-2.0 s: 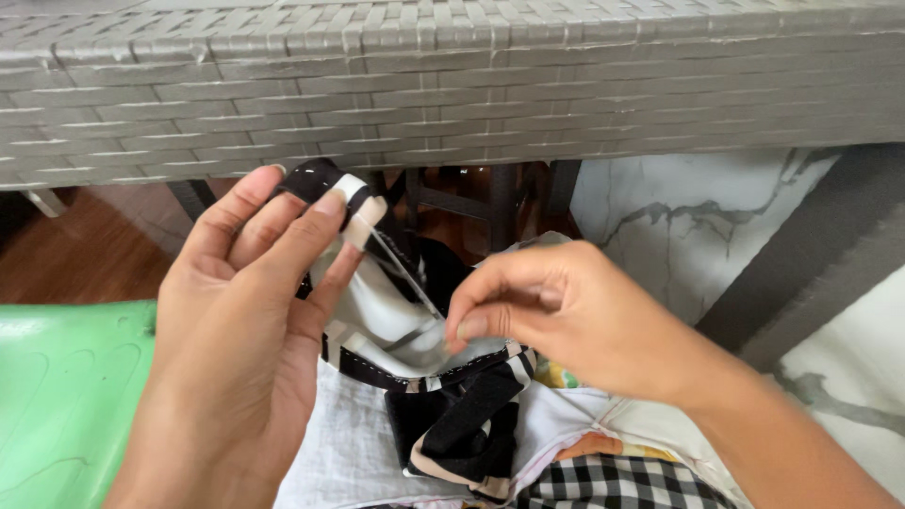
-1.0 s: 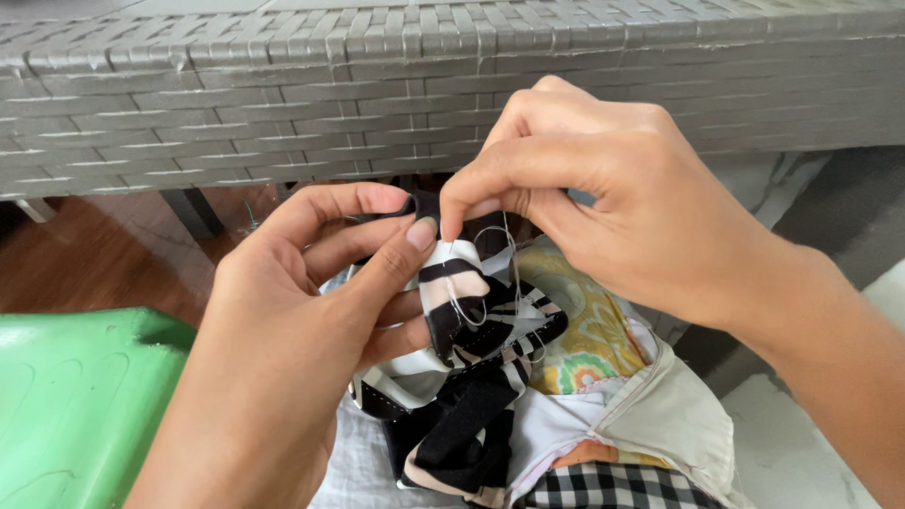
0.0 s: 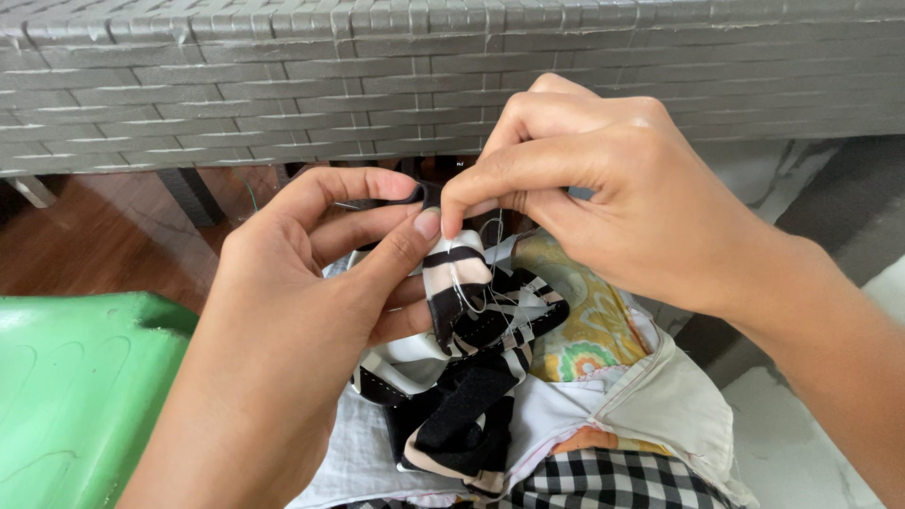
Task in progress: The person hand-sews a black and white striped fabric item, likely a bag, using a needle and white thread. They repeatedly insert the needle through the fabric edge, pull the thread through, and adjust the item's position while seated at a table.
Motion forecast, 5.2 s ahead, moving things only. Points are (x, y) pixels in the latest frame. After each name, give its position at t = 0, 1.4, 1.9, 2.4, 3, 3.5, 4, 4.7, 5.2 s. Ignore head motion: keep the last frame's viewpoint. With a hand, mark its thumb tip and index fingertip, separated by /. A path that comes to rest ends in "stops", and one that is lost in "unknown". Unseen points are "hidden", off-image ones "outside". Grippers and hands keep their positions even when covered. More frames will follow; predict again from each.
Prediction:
black and white striped fabric item: (455, 346) (452, 347) (454, 344) (453, 348) (451, 346) (452, 348) (452, 348) (449, 347) (431, 339)
sewing needle with white thread: (452, 262) (454, 272) (460, 255) (456, 262) (453, 262) (453, 264) (451, 275) (446, 249) (447, 195)
left hand: (422, 213)/(416, 199) (429, 220)/(422, 201) (431, 214)/(424, 199) (429, 214)/(422, 199) (427, 211)/(420, 196) (425, 213)/(418, 197) (422, 224)/(418, 197) (410, 218)/(412, 203) (394, 220)/(392, 159)
right hand: (491, 203)/(451, 213) (488, 217)/(443, 231) (494, 201)/(466, 205) (501, 207)/(458, 218) (499, 208)/(456, 218) (492, 210)/(452, 224) (487, 216)/(440, 236) (458, 227)/(458, 213) (441, 317)/(457, 170)

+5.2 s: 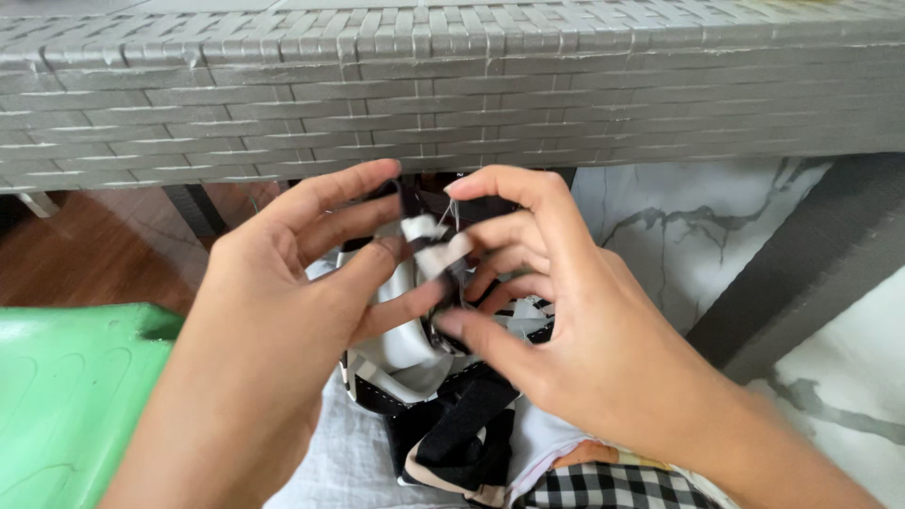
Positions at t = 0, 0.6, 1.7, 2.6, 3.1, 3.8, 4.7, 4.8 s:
black and white striped fabric item: (431, 351) (413, 345) (442, 350) (447, 352) (486, 357) (440, 365) (480, 342) (478, 343)
sewing needle with white thread: (447, 212) (441, 209) (453, 206) (507, 190) (512, 231) (281, 118) (165, 244) (135, 253)
left hand: (396, 235)/(394, 176) (376, 223)/(367, 229) (394, 226)/(432, 250) (415, 242)/(415, 276) (506, 272)/(495, 248) (282, 122)/(358, 143) (172, 215)/(170, 248) (134, 255)/(167, 277)
right hand: (440, 330)/(457, 189) (385, 341)/(469, 179) (497, 233)/(472, 215) (532, 165)/(515, 177) (586, 116)/(566, 132) (478, 291)/(476, 292) (598, 220)/(586, 221) (608, 217)/(596, 219)

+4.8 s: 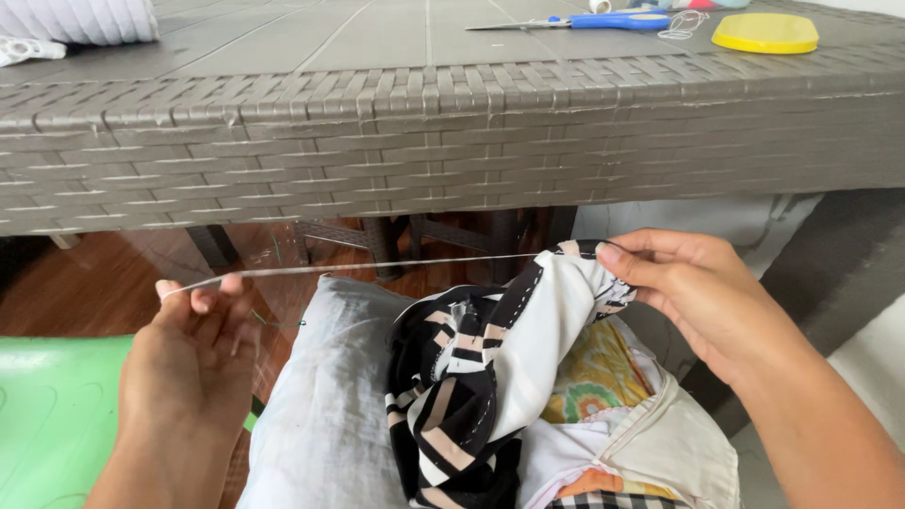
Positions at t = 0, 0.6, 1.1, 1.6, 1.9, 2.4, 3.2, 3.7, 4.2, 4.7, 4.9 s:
black and white striped fabric item: (488, 375) (492, 379) (494, 377) (491, 373) (510, 372) (513, 366) (483, 360) (470, 371) (482, 400) stops
sewing needle with white thread: (167, 293) (184, 275) (177, 268) (354, 257) (456, 225) (441, 222) (434, 255) (420, 257) (367, 232) (536, 239) (586, 213)
left hand: (165, 294)/(196, 315) (188, 276)/(199, 303) (187, 277)/(188, 297) (334, 256)/(358, 245) (527, 316)/(444, 220) (519, 304)/(444, 213) (421, 299)/(430, 255) (395, 294)/(410, 255) (327, 240)/(367, 215) (307, 246)/(349, 233) (383, 273)/(405, 262)
right hand: (608, 254)/(597, 254) (608, 271)/(599, 274) (619, 263)/(610, 265) (617, 245)/(592, 243) (595, 242)/(569, 243) (578, 254)/(558, 248) (601, 248)/(594, 236) (596, 250)/(593, 251) (617, 335)/(555, 302) (537, 235)/(527, 279) (604, 210)/(587, 255)

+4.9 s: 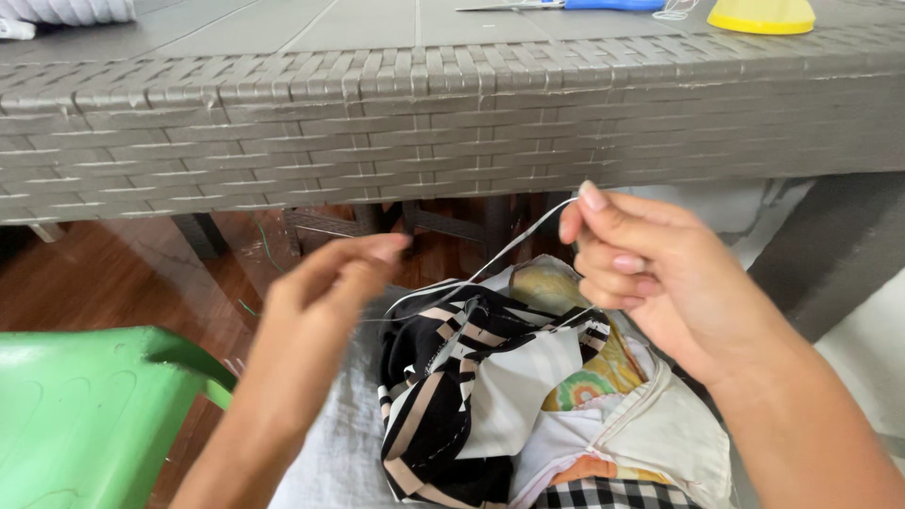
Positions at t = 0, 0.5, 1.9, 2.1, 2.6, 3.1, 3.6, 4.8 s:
black and white striped fabric item: (478, 393) (478, 393) (512, 388) (470, 373) (478, 387) (468, 376) (471, 370) (492, 368)
sewing needle with white thread: (580, 197) (698, 205) hidden (807, 164) (535, 305) (511, 289) (529, 265) (526, 266)
left hand: (373, 260)/(396, 250) (363, 281)/(372, 312) (580, 360)/(527, 324) (563, 395)/(541, 352) (502, 317)/(479, 298) (454, 262)/(460, 289) (457, 252)/(478, 273) (486, 265)/(520, 229)
right hand: (598, 194)/(580, 240) (713, 202)/(688, 239) (851, 178)/(834, 182) (837, 188)/(819, 194) (568, 294)/(549, 294) (531, 298)/(522, 296) (558, 266)/(538, 268) (541, 278)/(531, 300)

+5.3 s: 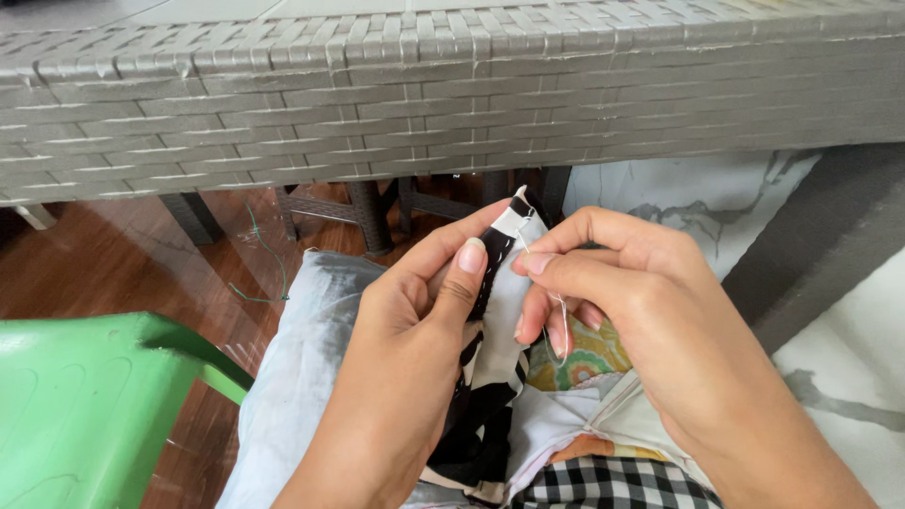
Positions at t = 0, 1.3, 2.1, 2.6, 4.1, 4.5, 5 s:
black and white striped fabric item: (491, 351) (495, 349) (493, 352) (493, 350) (510, 358) stops
left hand: (482, 252)/(515, 215) (484, 248)/(511, 230) (488, 236)/(504, 241) (493, 240)/(502, 242) (501, 297)/(511, 233) (503, 295)/(513, 230) (505, 277)/(512, 224)
right hand: (540, 259)/(530, 279) (543, 262)/(526, 275) (542, 263)/(525, 283) (543, 265)/(527, 284) (531, 272)/(509, 239) stops

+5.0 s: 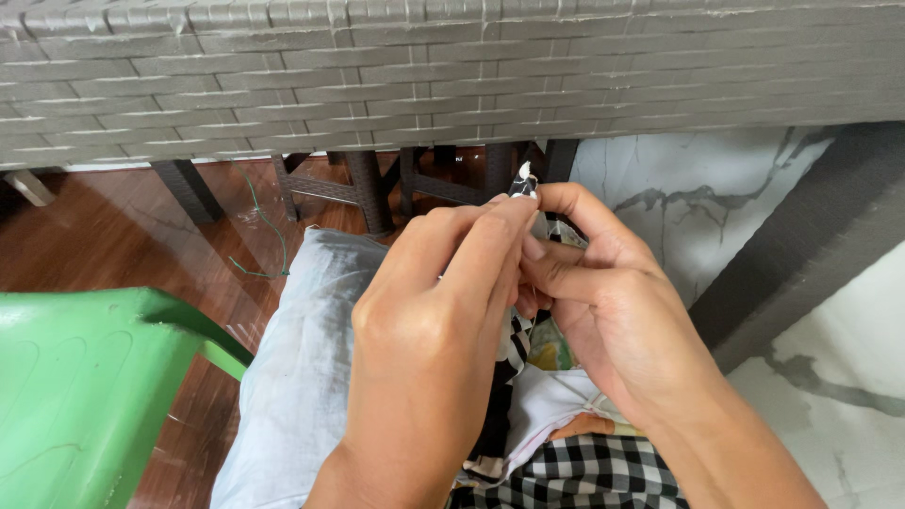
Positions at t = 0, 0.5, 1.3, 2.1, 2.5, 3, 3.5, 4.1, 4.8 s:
black and white striped fabric item: (512, 334) (513, 333) (512, 332) (500, 338) (500, 339) (488, 335) (483, 346) (473, 339) (467, 327)
sewing needle with white thread: (529, 228) (529, 227) (514, 230) (516, 215) (508, 210) (514, 202) (509, 218) (320, 183) (308, 174)
left hand: (508, 252)/(517, 195) (512, 260)/(522, 195) (502, 280)/(523, 200) (480, 289)/(515, 222) (488, 283)/(512, 216) (482, 220)/(447, 197) (500, 225)/(505, 223) (365, 181)/(392, 191) (331, 165)/(399, 170)
right hand: (529, 251)/(514, 210) (532, 252)/(519, 209) (540, 252)/(521, 211) (550, 211)/(530, 215) (547, 211)/(533, 212) (551, 213)/(537, 207) (531, 226)/(520, 219) (577, 218)/(578, 216) (596, 197)/(594, 209)

